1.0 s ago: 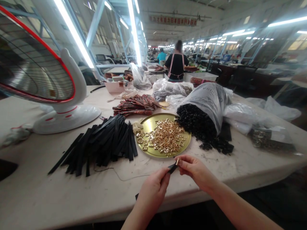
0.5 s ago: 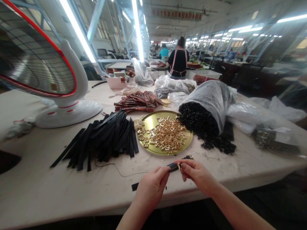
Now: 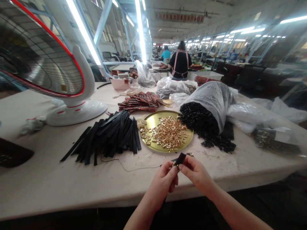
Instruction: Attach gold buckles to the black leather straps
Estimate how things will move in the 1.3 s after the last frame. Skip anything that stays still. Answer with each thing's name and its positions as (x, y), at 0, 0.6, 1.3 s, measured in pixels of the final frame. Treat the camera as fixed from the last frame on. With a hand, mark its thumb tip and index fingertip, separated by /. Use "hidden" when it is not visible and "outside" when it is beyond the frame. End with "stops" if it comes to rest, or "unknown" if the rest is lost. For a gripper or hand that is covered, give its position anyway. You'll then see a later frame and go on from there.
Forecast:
black leather strap: (173, 171) (175, 171) (179, 156)
gold buckle: (175, 164) (177, 164) (191, 151)
left hand: (178, 166)/(178, 171) (180, 168)/(179, 172) (177, 158)/(176, 163)
right hand: (179, 166)/(178, 166) (182, 166)/(181, 166) (198, 135)/(198, 136)

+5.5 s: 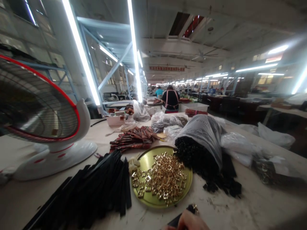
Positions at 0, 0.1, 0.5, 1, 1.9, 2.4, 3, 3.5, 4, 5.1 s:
black leather strap: hidden outside outside outside outside outside outside outside (177, 223) (176, 219)
gold buckle: hidden hidden (192, 221) hidden hidden outside outside (191, 221) (196, 205) (197, 207)
small black keeper loop: hidden hidden outside hidden hidden outside outside (184, 229) hidden hidden

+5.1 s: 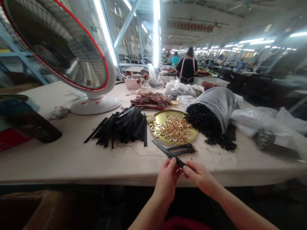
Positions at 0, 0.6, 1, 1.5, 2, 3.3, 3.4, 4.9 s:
black leather strap: (170, 155) (174, 159) (179, 155) (186, 155) (180, 162) (185, 154) (184, 154) (184, 164)
small black keeper loop: hidden hidden hidden hidden (207, 142) (193, 146) (192, 146) (193, 158)
left hand: (175, 159)/(175, 161) (169, 158)/(170, 159) (169, 155)/(170, 156) (174, 150)/(176, 150) (179, 153)/(184, 154) (185, 152)/(188, 154) (185, 153)/(187, 154) (185, 164)/(186, 171)
right hand: (183, 166)/(185, 173) (196, 158)/(200, 165) (201, 151)/(204, 160) (205, 136)/(205, 135) (206, 143)/(205, 141) (192, 148)/(194, 149) (192, 149)/(193, 149) (194, 158)/(192, 156)

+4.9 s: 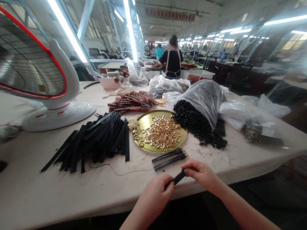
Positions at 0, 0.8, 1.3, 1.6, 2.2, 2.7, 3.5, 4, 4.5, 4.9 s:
black leather strap: (173, 182) (173, 176) (175, 177) (175, 173) (162, 159) (160, 160) (161, 160) (162, 162) (163, 164) (166, 165)
gold buckle: hidden hidden hidden hidden hidden (174, 138) (173, 148) (171, 155) (165, 162) (166, 162)
left hand: (174, 183)/(175, 192) (176, 174)/(178, 181) (176, 175)/(178, 172) (172, 176)/(167, 159) (164, 154)/(165, 161) (167, 148)/(167, 150) (168, 156)/(170, 162) unknown
right hand: (185, 172)/(182, 169) (184, 167)/(182, 166) (180, 168)/(180, 164) (175, 173)/(175, 171) (180, 127)/(180, 125) (173, 138)/(177, 138) (171, 161)/(164, 158) (172, 156)/(172, 153) (167, 165)/(165, 160) (169, 165)/(170, 164)

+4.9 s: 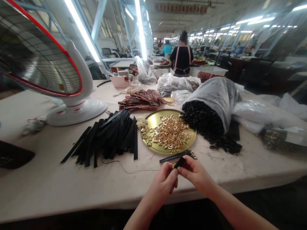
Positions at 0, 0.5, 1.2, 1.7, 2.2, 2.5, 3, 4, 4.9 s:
black leather strap: (175, 169) (179, 178) (182, 177) (180, 179) (184, 181) (186, 176) (183, 168) (178, 181) (178, 178)
gold buckle: (175, 165) (182, 174) (184, 175) (184, 177) hidden hidden hidden hidden hidden
left hand: (178, 169)/(177, 173) (184, 177)/(184, 181) (186, 178)/(185, 184) (184, 177)/(183, 183) (186, 182)/(180, 189) (188, 176)/(184, 177) (186, 166)/(183, 172) (183, 180)/(183, 185) (181, 176)/(175, 166)
right hand: (178, 169)/(179, 168) (185, 172)/(186, 175) (186, 175)/(187, 176) (185, 170)/(187, 174) (189, 182)/(191, 187) (196, 172)/(194, 178) (210, 146)/(210, 147) (188, 177)/(188, 170) (183, 177)/(180, 174)

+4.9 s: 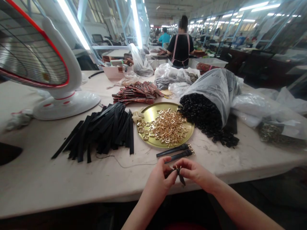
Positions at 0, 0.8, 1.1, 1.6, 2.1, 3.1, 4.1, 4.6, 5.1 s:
black leather strap: (175, 172) (176, 188) (177, 184) (177, 179) (178, 184) (177, 185) (181, 195) (176, 189) (174, 185)
gold buckle: hidden (195, 176) hidden hidden hidden hidden hidden hidden (188, 175)
small black keeper loop: (178, 170) (182, 184) hidden hidden hidden hidden hidden (179, 188) (179, 182)
left hand: (178, 171)/(172, 160) (183, 193)/(183, 185) (181, 190)/(182, 184) (182, 184)/(180, 178) (181, 191)/(180, 180) (181, 191)/(181, 186) (183, 193)/(180, 194) (178, 193)/(178, 199) (175, 190)/(175, 195)
right hand: (179, 172)/(176, 168) (184, 183)/(184, 178) (184, 182)/(184, 180) (183, 177)/(182, 177) (185, 182)/(183, 184) (183, 182)/(183, 183) (187, 204)/(186, 203) (182, 185)/(182, 186) (184, 182)/(182, 179)

